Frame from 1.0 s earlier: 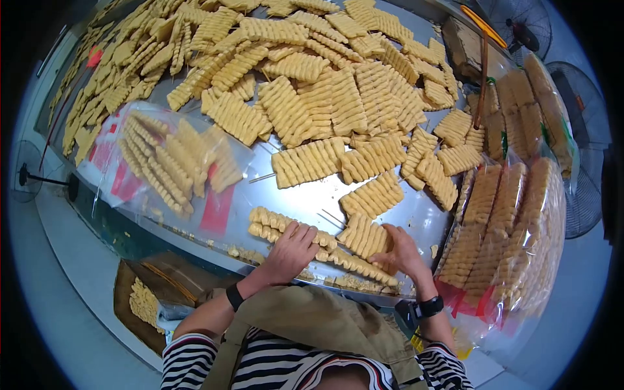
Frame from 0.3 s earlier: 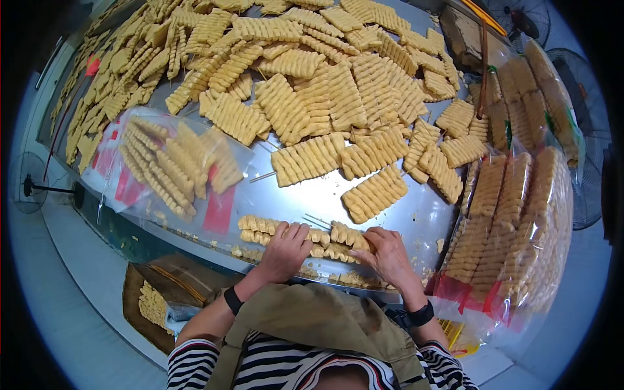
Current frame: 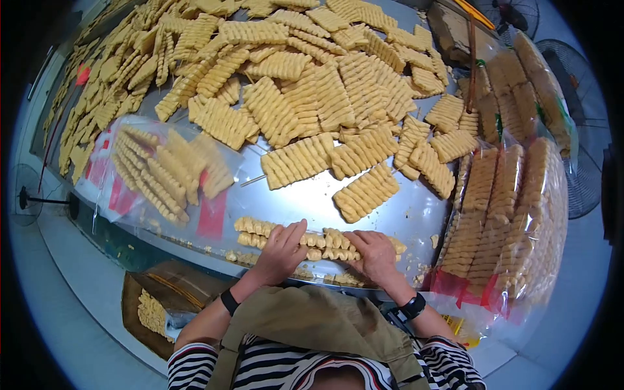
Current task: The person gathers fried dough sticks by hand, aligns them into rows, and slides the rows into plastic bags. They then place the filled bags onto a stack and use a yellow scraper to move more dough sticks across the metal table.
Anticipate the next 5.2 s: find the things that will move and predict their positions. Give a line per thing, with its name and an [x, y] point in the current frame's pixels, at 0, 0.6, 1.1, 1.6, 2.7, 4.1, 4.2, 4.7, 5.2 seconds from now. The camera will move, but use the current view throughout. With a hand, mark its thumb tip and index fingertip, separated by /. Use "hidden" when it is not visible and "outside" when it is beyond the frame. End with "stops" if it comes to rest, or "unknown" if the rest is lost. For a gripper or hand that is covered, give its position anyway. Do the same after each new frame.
row of fried dough sticks: [312, 245] [313, 245] [313, 244] [318, 249] [318, 255] [314, 259] [314, 260] [311, 258] [302, 251]
ridged fried dough slab: [357, 240] [356, 239] [356, 246] [357, 256] stops
ridged fried dough slab: [366, 193] [366, 193] [366, 193] [356, 188] [283, 228] [280, 240] [279, 240] [278, 235] [267, 233]
ridged fried dough slab: [433, 169] [433, 169] [433, 169] [433, 169] [432, 150] [346, 244] stops
ridged fried dough slab: [364, 152] [364, 152] [364, 152] [364, 152] [364, 152] [332, 195] [318, 206] [288, 216] [270, 216]
ridged fried dough slab: [298, 161] [298, 161] [298, 161] [298, 161] [298, 161] [298, 161] [298, 161] [291, 163] [335, 216]
left hand: [300, 255]/[297, 249] [299, 251]/[299, 242] [301, 240]/[310, 225] [304, 249]/[308, 243] [309, 257]/[309, 246] [309, 260]/[316, 241] [312, 259]/[317, 240] [309, 260]/[315, 238] [298, 257]/[302, 236]
right hand: [343, 261]/[347, 233] [340, 261]/[347, 233] [344, 263]/[349, 237] [381, 203]/[384, 179] [429, 166]/[438, 152] [359, 214]/[364, 197] [345, 224]/[347, 208] [297, 189]/[283, 160] [338, 225]/[344, 214]

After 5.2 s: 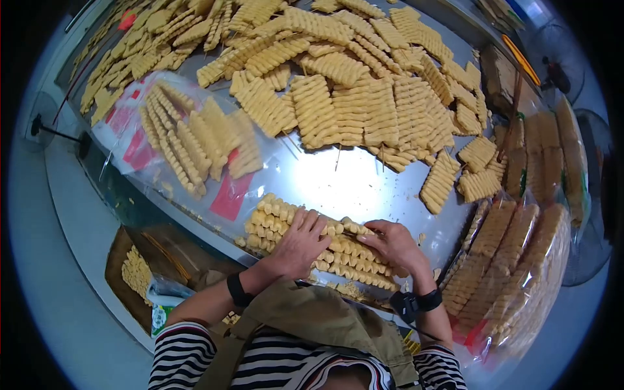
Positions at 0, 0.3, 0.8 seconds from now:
row of fried dough sticks: [317, 255] [330, 248] [326, 249]
ridged fried dough slab: [288, 229] [296, 220] [298, 220]
ridged fried dough slab: [358, 252] [372, 246] [361, 257]
left hand: [311, 260]/[321, 241] [313, 254]/[324, 233] [310, 255]/[338, 225]
right hand: [359, 239]/[365, 229] [350, 231]/[364, 227] [381, 225]/[386, 221]

